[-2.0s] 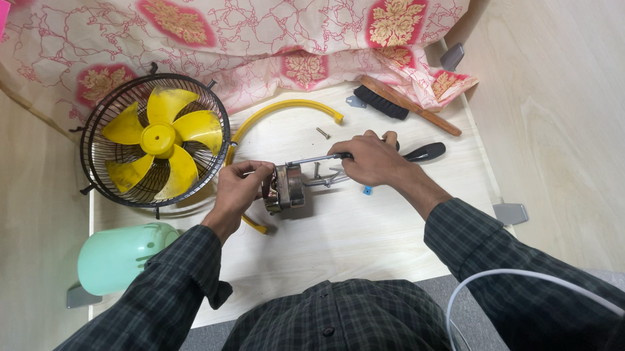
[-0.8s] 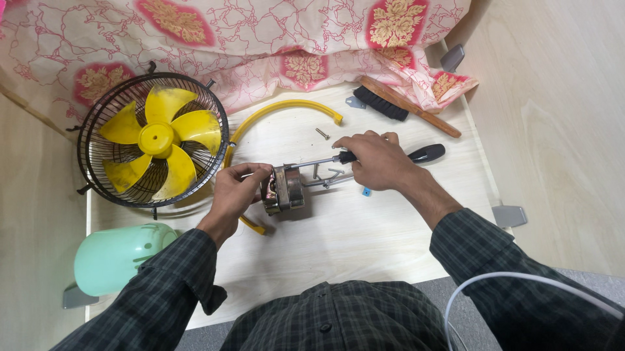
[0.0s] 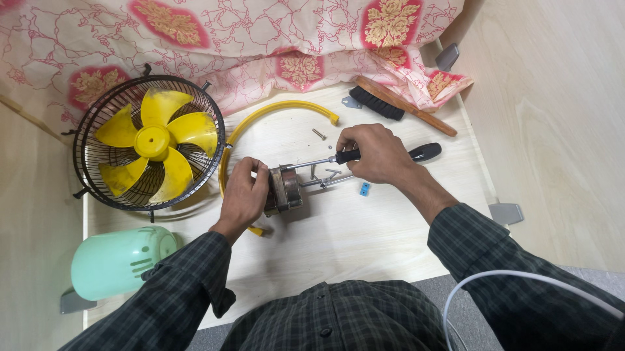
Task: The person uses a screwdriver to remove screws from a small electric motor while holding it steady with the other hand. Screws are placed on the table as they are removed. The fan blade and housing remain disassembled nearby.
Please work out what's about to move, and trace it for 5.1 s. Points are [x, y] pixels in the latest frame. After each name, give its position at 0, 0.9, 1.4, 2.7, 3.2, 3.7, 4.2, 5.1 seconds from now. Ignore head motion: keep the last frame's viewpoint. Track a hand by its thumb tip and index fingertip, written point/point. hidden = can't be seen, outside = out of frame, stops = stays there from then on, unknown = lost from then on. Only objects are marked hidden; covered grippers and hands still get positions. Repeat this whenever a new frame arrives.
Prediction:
black-handled Phillips screwdriver: [342, 157] [301, 160] [296, 166] stops
right hand: [354, 166]/[344, 152] [284, 165]/[289, 171] [277, 175]/[286, 175] stops

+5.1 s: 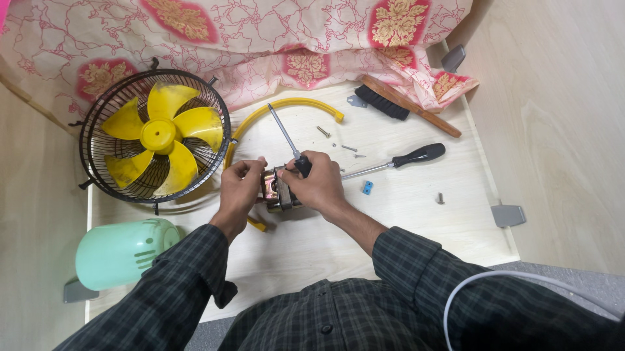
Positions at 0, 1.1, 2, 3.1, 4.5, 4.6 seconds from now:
black-handled Phillips screwdriver: [302, 163] [316, 156] [348, 152] [346, 159] [312, 159] [303, 159]
left hand: [262, 160]/[266, 170] [268, 165]/[271, 173] [263, 174]/[269, 169] [265, 173]/[269, 171] stops
right hand: [280, 174]/[291, 174] [285, 169]/[290, 166] [352, 164]/[338, 151] [353, 170]/[336, 161] [295, 167]/[303, 170] [284, 166]/[295, 170]

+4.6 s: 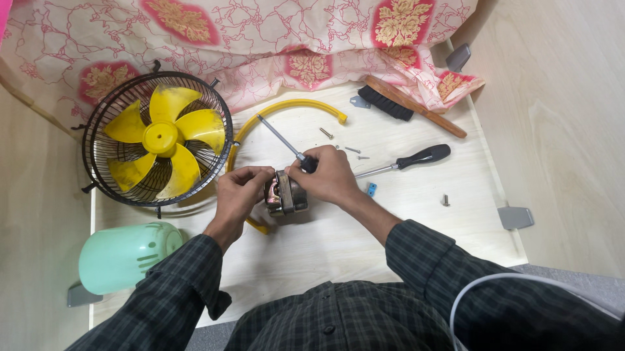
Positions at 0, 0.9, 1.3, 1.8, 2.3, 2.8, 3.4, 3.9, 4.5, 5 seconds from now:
black-handled Phillips screwdriver: [307, 162] [302, 165] [301, 165] [302, 165] [302, 165] [312, 158] [306, 164] [306, 164] [344, 158] [349, 168]
right hand: [288, 168]/[299, 172] [288, 170]/[296, 174] [287, 170]/[296, 175] [288, 169]/[296, 172] [289, 169]/[295, 173] [297, 167]/[301, 169] [285, 179]/[293, 179] [284, 179]/[293, 177] [345, 171]/[331, 158] [361, 179]/[337, 172]

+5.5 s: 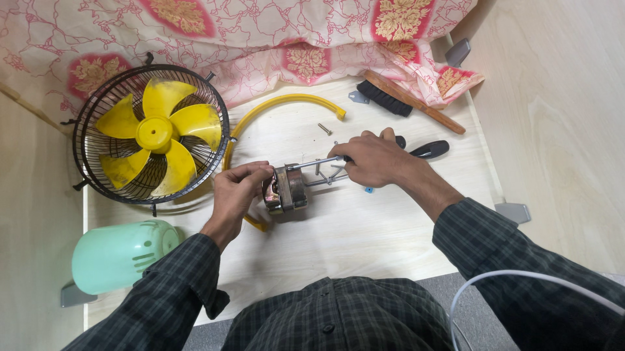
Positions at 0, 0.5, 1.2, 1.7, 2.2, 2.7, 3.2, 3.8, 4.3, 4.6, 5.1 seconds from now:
black-handled Phillips screwdriver: [346, 157] [346, 148] [345, 155] [348, 158] [349, 147] [315, 156] [317, 157] stops
right hand: [355, 168]/[335, 161] [353, 157]/[334, 143] [332, 175]/[337, 166] [356, 164]/[340, 158] [324, 151]/[325, 150] [283, 172]/[292, 170] stops

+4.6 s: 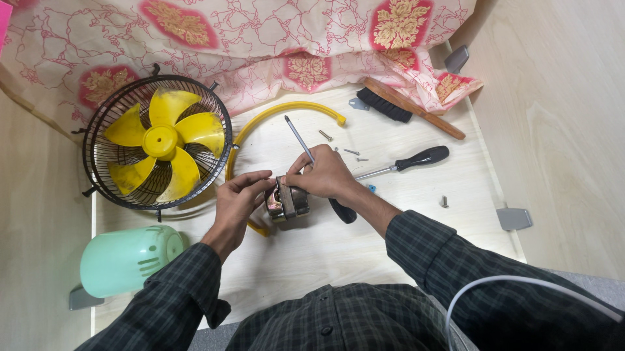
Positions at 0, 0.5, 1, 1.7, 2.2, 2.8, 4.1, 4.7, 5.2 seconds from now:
black-handled Phillips screwdriver: [319, 169] [319, 170] [320, 170] [350, 172] [350, 175] [349, 172] [347, 168] [344, 166] [343, 166]
right hand: [286, 182]/[294, 182] [284, 182]/[294, 181] [285, 181]/[294, 180] [353, 187]/[326, 162] [355, 189]/[332, 177] [353, 184]/[329, 174] [357, 176]/[328, 169] [356, 174]/[339, 167] [344, 182]/[331, 170]

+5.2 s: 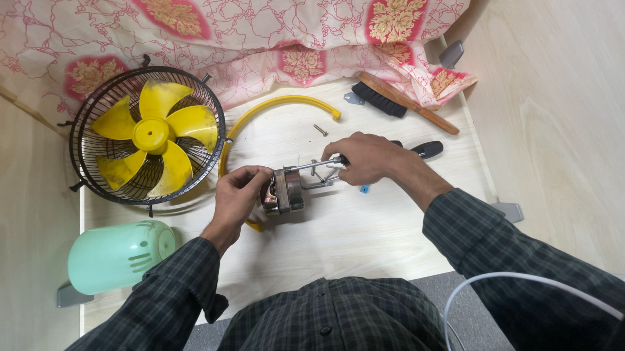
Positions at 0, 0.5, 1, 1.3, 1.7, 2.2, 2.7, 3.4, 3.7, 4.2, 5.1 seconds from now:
black-handled Phillips screwdriver: [343, 159] [346, 151] [312, 167] [313, 167] [311, 167] [311, 168] [321, 168] [348, 170] [347, 170] [346, 162] [347, 168]
left hand: [267, 174]/[272, 177] [267, 173]/[272, 177] [268, 178]/[271, 177] [268, 178]/[270, 181] [264, 173]/[267, 179] [261, 173]/[266, 182] [262, 176]/[269, 177] [301, 204]/[287, 173] stops
right hand: [343, 175]/[330, 164] [342, 166]/[335, 155] [284, 180]/[290, 181] [287, 178]/[288, 180] [286, 179]/[288, 181] [286, 179]/[287, 180] [301, 175]/[298, 170] [355, 181]/[329, 171] [351, 182]/[327, 171] [349, 174]/[325, 162] [354, 180]/[327, 170]

